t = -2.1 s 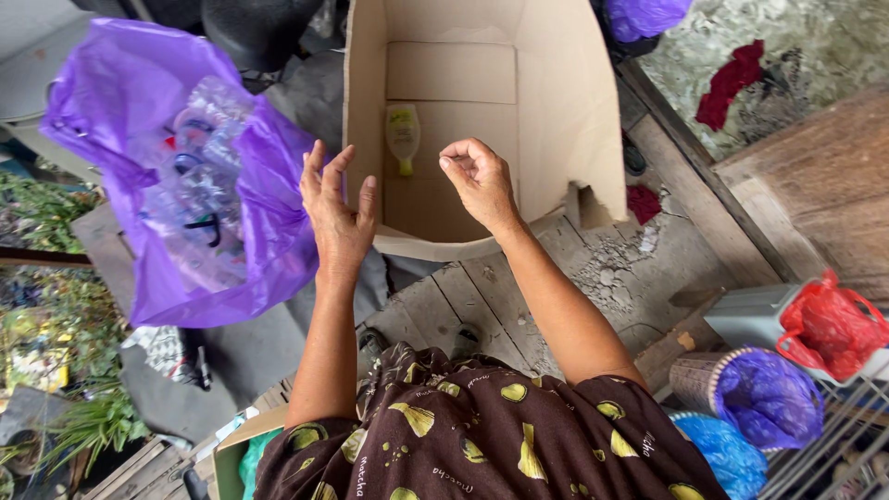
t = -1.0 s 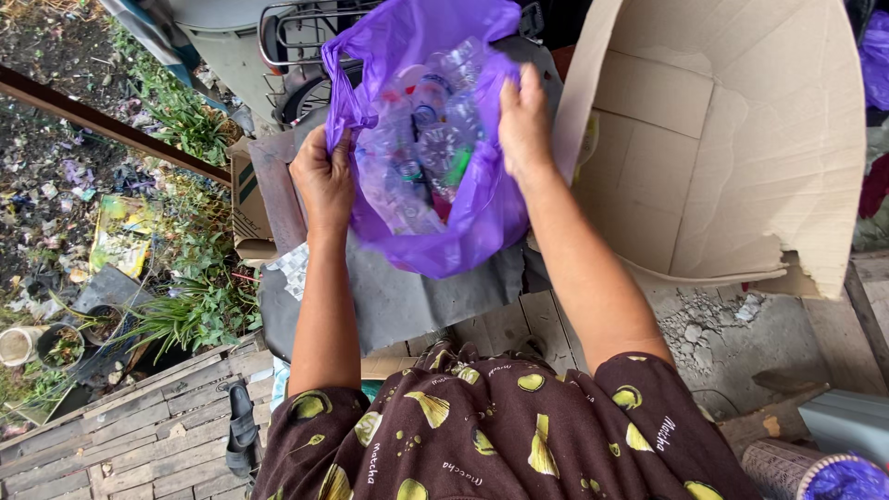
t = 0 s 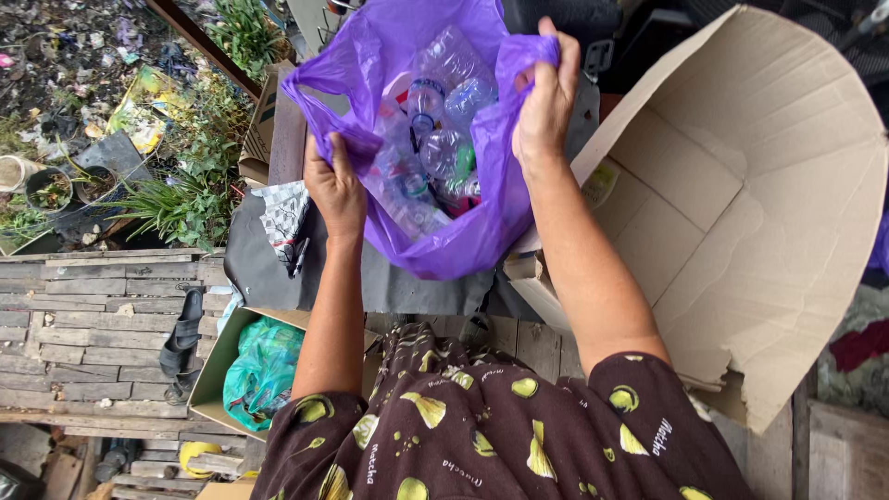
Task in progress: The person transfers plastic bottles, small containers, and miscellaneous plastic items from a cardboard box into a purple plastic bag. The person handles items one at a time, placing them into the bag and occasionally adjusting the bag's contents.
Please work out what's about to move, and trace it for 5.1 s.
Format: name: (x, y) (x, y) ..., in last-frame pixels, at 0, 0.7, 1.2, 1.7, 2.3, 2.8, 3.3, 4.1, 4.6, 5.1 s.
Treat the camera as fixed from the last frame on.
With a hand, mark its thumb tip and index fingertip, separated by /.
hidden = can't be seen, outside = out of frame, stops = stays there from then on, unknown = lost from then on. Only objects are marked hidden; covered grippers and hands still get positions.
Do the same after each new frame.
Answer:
large purple plastic bag of bottles: (431, 139) (426, 152) (433, 138) (428, 142) (439, 140) (422, 132) (422, 154) (379, 150) stops
left hand: (337, 137)/(351, 142) (373, 136)/(325, 89) (344, 118)/(344, 112) (360, 146)/(337, 142) (354, 114)/(350, 109) (338, 78)/(344, 86) (366, 119)/(309, 27) (568, 207)/(572, 158) (637, 202)/(647, 166) (579, 196)/(567, 177)
right hand: (544, 53)/(540, 31) (467, 153)/(488, 138) (535, 101)/(538, 97) (506, 98)/(516, 97) (513, 100)/(505, 112) (506, 109)/(500, 111) (468, 130)/(542, 102) (654, 192)/(696, 172) (654, 187)/(681, 173) (623, 194)/(639, 186)

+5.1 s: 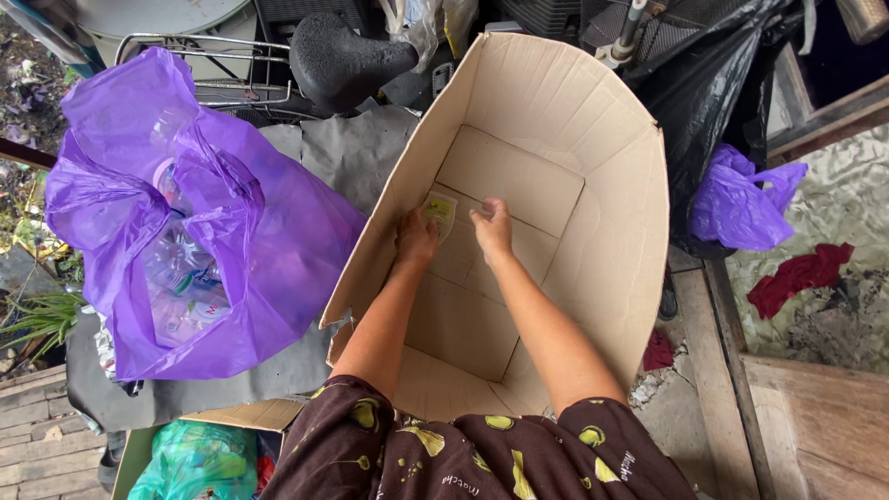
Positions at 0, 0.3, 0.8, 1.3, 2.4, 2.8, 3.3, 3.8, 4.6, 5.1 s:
large purple plastic bag of bottles: (195, 229) (195, 229) (195, 229) (195, 229) (222, 262) (210, 254) (195, 239) (170, 228) (203, 230) (158, 245)
translucent bottle with yellow-green label and cap: (438, 218) (436, 221) (445, 216) (432, 211) outside outside outside stops
left hand: (434, 222)/(420, 206) (434, 229)/(417, 215) (439, 230)/(426, 216) (437, 220)/(423, 193) (169, 257)/(149, 236) (105, 232)/(123, 250) (55, 230)/(69, 216) (47, 227)/(46, 229) (80, 214)/(88, 212) (63, 253)/(53, 243)
right hand: (472, 210)/(485, 198) (454, 221)/(463, 210) (456, 218)/(458, 212) (468, 200)/(470, 187) (207, 213)/(217, 151) (214, 263)/(182, 212) (251, 229)/(310, 182) (271, 170)/(286, 164) (319, 187)/(325, 176) (285, 208)/(316, 193)

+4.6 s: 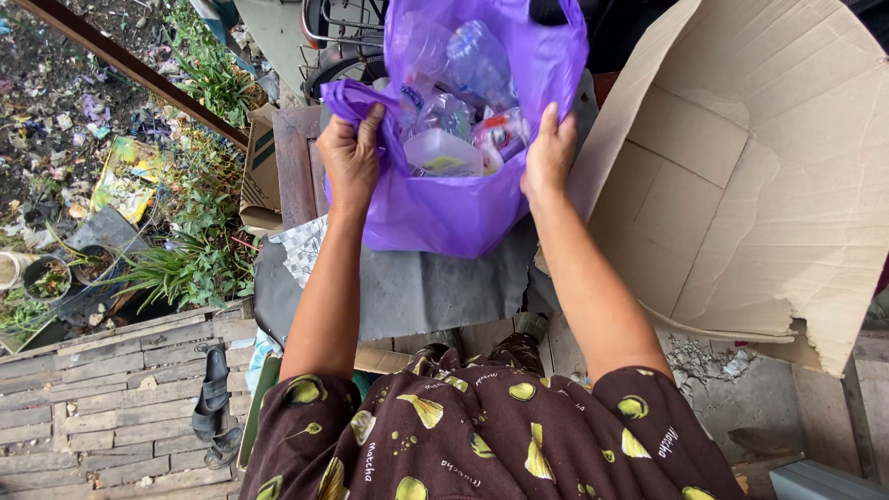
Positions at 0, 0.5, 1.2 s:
large purple plastic bag of bottles: (458, 136) (433, 143) (426, 144)
left hand: (378, 107)/(380, 108) (380, 136)/(367, 129) (487, 168)/(476, 129)
right hand: (555, 103)/(549, 96) (514, 125)/(541, 113) (581, 154)/(583, 145)

